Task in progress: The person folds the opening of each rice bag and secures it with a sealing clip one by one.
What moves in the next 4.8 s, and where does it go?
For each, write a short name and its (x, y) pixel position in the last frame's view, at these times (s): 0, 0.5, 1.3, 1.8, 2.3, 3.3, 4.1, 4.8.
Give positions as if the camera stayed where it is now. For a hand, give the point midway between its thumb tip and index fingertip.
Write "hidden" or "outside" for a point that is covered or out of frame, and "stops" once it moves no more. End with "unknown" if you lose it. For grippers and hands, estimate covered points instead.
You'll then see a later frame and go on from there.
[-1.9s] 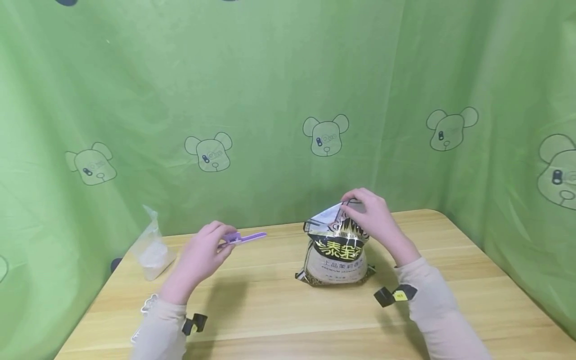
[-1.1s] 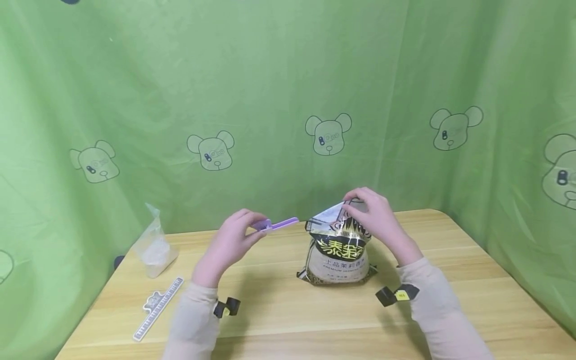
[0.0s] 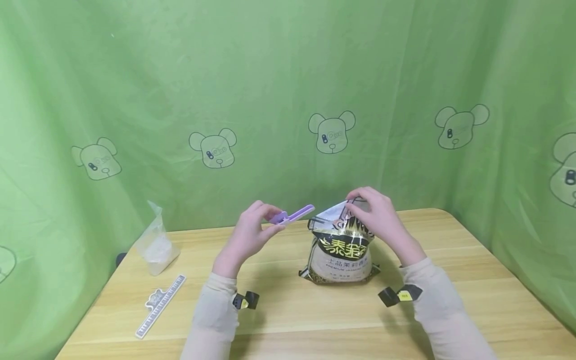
purple sealing clip: (289, 217) (293, 221) (299, 223) (303, 224) (304, 224) (300, 225) (305, 222) (310, 220)
left hand: (297, 221) (300, 223) (306, 228) (311, 228) (314, 225) (306, 226) (307, 223) (312, 221)

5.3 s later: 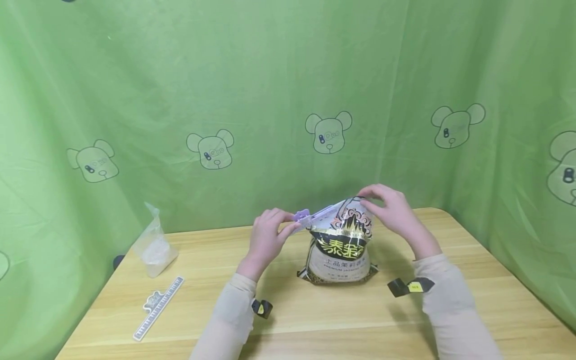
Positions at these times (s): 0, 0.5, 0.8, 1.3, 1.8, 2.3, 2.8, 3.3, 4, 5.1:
purple sealing clip: (309, 219) (310, 218) (311, 218) (312, 217) (317, 214) (323, 210) (328, 209) (328, 209) (328, 209) (334, 206)
left hand: (311, 220) (312, 220) (313, 220) (314, 219) (320, 217) (325, 213) (329, 211) (330, 211) (329, 211) (336, 210)

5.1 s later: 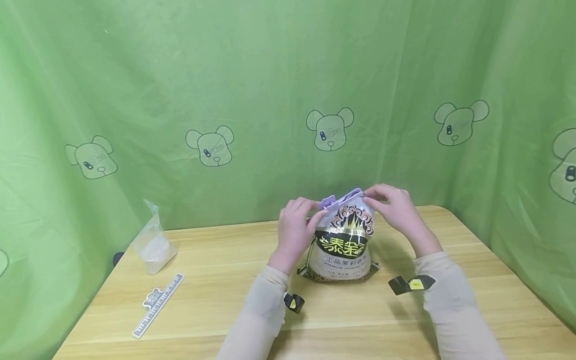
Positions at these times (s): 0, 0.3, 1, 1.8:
left hand: (337, 208) (338, 208) (334, 207) (287, 194)
right hand: (376, 197) (376, 197) (379, 195) (385, 183)

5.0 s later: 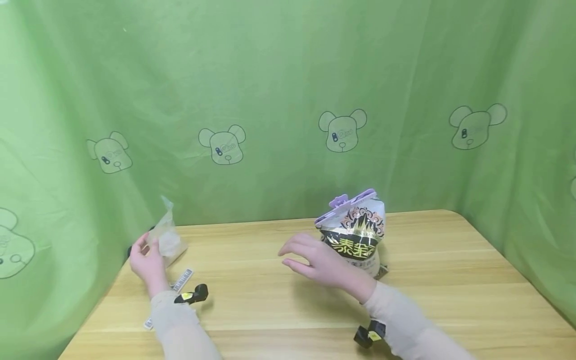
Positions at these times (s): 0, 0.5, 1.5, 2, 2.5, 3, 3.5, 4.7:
small clear rice bag: (167, 240) (167, 239) (167, 237) (173, 235) (184, 233) (198, 226) (217, 217) (236, 211)
left hand: (168, 234) (168, 236) (170, 235) (174, 232) (185, 227) (200, 219) (218, 210) (240, 203)
right hand: (296, 258) (283, 252) (253, 233) (246, 231) (250, 235) (250, 236) (252, 229) (263, 227)

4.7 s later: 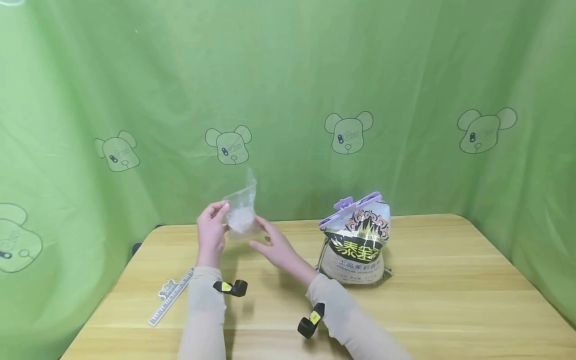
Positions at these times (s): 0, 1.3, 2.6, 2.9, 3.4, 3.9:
small clear rice bag: (241, 212) (269, 238) (279, 252) stops
left hand: (245, 203) (271, 229) (282, 239) stops
right hand: (268, 227) (297, 259) (305, 272) (308, 271) (317, 256) (315, 230)

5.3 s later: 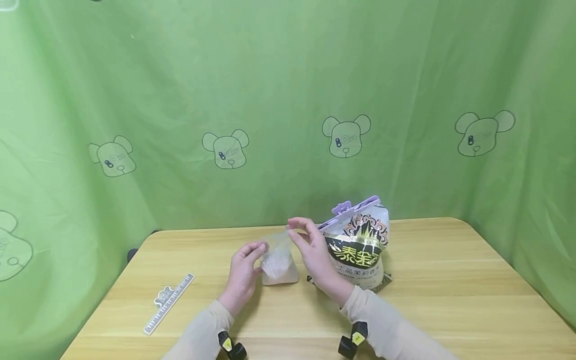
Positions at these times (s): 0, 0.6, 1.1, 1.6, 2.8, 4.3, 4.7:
left hand: (279, 244) (279, 245) (281, 243) (281, 241) (286, 244) (291, 246) (292, 246)
right hand: (303, 225) (301, 234) (303, 236) (306, 233) (305, 236) (301, 240) (300, 242)

